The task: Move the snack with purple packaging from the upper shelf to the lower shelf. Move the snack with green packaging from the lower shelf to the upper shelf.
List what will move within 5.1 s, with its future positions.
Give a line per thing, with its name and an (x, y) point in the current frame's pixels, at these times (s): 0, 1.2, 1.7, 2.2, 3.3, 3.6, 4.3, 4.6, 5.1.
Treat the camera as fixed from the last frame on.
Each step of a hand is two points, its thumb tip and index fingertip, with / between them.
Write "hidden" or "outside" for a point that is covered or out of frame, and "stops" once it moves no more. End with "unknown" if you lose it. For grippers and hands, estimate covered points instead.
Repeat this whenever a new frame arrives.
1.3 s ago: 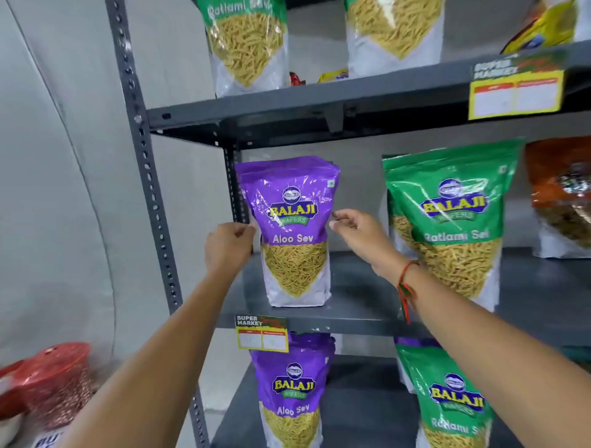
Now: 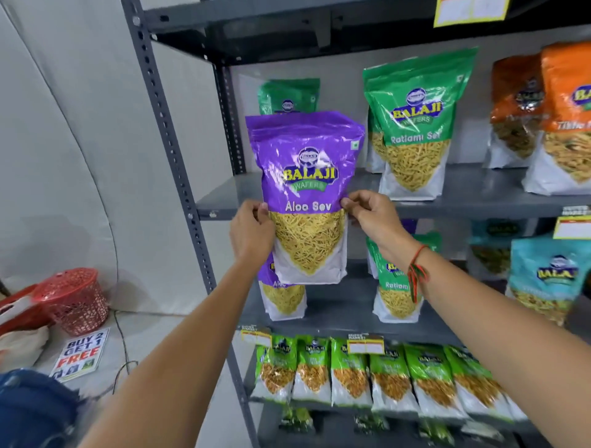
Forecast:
purple Aloo Sev snack bag: (307, 198) (337, 277) stops
green Ratlami Sev snack bag: (399, 279) (399, 279) (399, 279) (400, 274) (400, 236) (339, 147) (308, 136) (307, 136) (291, 137)
left hand: (259, 204)/(262, 209) (307, 279)/(311, 286) (357, 291)/(359, 295) (379, 278)/(381, 288) (361, 241)/(362, 243) (301, 155)/(303, 159) (277, 140)/(280, 147) (312, 191)/(287, 174) (295, 193)/(270, 177)
right hand: (342, 201)/(342, 207) (362, 281)/(356, 283) (407, 296)/(403, 296) (427, 280)/(429, 278) (440, 243)/(442, 245) (378, 153)/(378, 154) (339, 139)/(338, 143) (326, 181)/(334, 163) (308, 189)/(316, 169)

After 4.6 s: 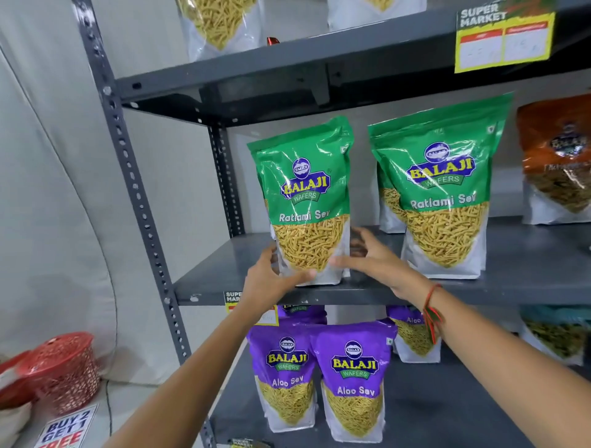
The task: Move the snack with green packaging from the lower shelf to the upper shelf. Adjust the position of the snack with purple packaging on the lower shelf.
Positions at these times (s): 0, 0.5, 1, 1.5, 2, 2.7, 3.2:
purple Aloo Sev snack bag: (354, 381) (354, 381) (354, 381) (354, 381) (351, 376) (405, 374) (437, 374)
green Ratlami Sev snack bag: (307, 203) (288, 204) (278, 204) stops
left hand: (314, 273)/(284, 248) (294, 272)/(265, 250) (280, 270)/(242, 244) (314, 351)/(297, 341) (352, 442)/(327, 412) (408, 427)/(383, 403) (441, 427)/(413, 404)
right hand: (332, 261)/(341, 232) (309, 268)/(320, 238) (301, 267)/(314, 237) (368, 329)/(372, 331) (381, 441)/(381, 395) (429, 434)/(428, 405) (463, 437)/(459, 403)

